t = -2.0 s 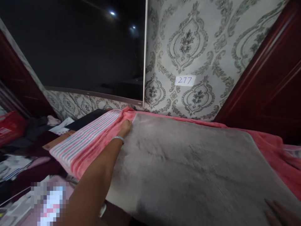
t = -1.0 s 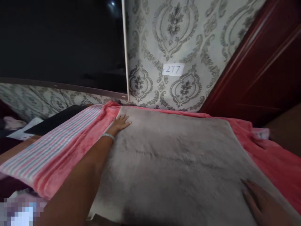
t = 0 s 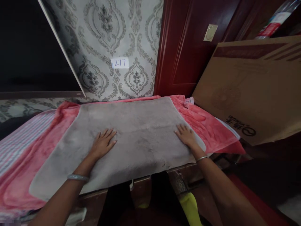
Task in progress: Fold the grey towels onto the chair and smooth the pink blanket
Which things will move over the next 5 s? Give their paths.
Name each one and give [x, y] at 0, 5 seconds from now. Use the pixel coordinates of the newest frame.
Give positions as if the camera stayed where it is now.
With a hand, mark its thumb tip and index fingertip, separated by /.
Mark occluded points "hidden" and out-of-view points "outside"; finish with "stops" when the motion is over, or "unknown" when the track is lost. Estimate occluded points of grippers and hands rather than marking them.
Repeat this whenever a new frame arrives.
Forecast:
grey towel: [132, 132] [136, 137]
left hand: [114, 140]/[115, 132] [58, 144]/[60, 143]
right hand: [174, 131]/[176, 126] [189, 127]/[189, 127]

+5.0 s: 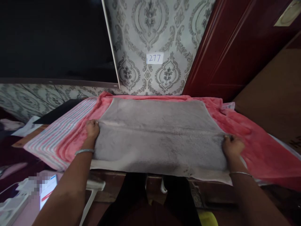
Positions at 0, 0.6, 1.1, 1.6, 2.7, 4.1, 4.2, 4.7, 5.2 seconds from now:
grey towel: [159, 132] [158, 131] [158, 131] [159, 132] [156, 132] [169, 138] [165, 135] [162, 130] [156, 128]
left hand: [97, 123]/[99, 123] [98, 123]/[98, 124] [115, 125]/[114, 120] [145, 128]/[144, 129] [106, 126]/[107, 126] [72, 83]/[70, 84] [91, 88]/[87, 88] [110, 93]/[108, 93] [119, 111]/[118, 108]
right hand: [225, 135]/[223, 135] [225, 135]/[223, 136] [207, 131]/[208, 125] [171, 130]/[168, 129] [210, 136]/[207, 135] unknown

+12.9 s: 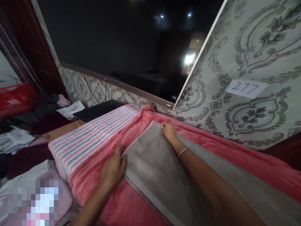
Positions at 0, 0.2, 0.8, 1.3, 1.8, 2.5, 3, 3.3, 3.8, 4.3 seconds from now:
grey towel: [202, 179] [205, 177] [226, 204] [243, 218] outside [252, 222] [251, 220] outside outside [252, 222]
left hand: [125, 156]/[125, 147] [125, 156]/[125, 147] [122, 156]/[125, 144] [124, 159]/[127, 146] [125, 160]/[128, 146] [124, 156]/[126, 142] [146, 174]/[147, 166] [173, 206]/[174, 195] outside outside
right hand: [162, 126]/[161, 127] [163, 126]/[161, 127] [155, 170]/[151, 153] [156, 217]/[149, 190] [175, 213]/[167, 206] [172, 211]/[169, 216] outside outside outside outside

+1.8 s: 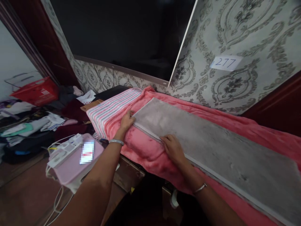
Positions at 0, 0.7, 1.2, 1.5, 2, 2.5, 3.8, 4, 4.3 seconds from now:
grey towel: [202, 141] [204, 140] [205, 141] [211, 144] [211, 146] [202, 137] [199, 131] [210, 133] [202, 132]
left hand: [133, 119]/[134, 112] [133, 115]/[133, 109] [146, 124]/[148, 122] [161, 136]/[163, 133] [182, 153]/[181, 150] [180, 147]/[179, 149] [250, 164]/[258, 161] [260, 183]/[271, 179] [263, 193]/[278, 189]
right hand: [163, 141]/[159, 139] [161, 140]/[160, 143] [180, 148]/[176, 145] [212, 168]/[204, 158] [216, 170]/[207, 164] [213, 167]/[204, 162] [268, 200]/[261, 183] outside/[280, 199] outside

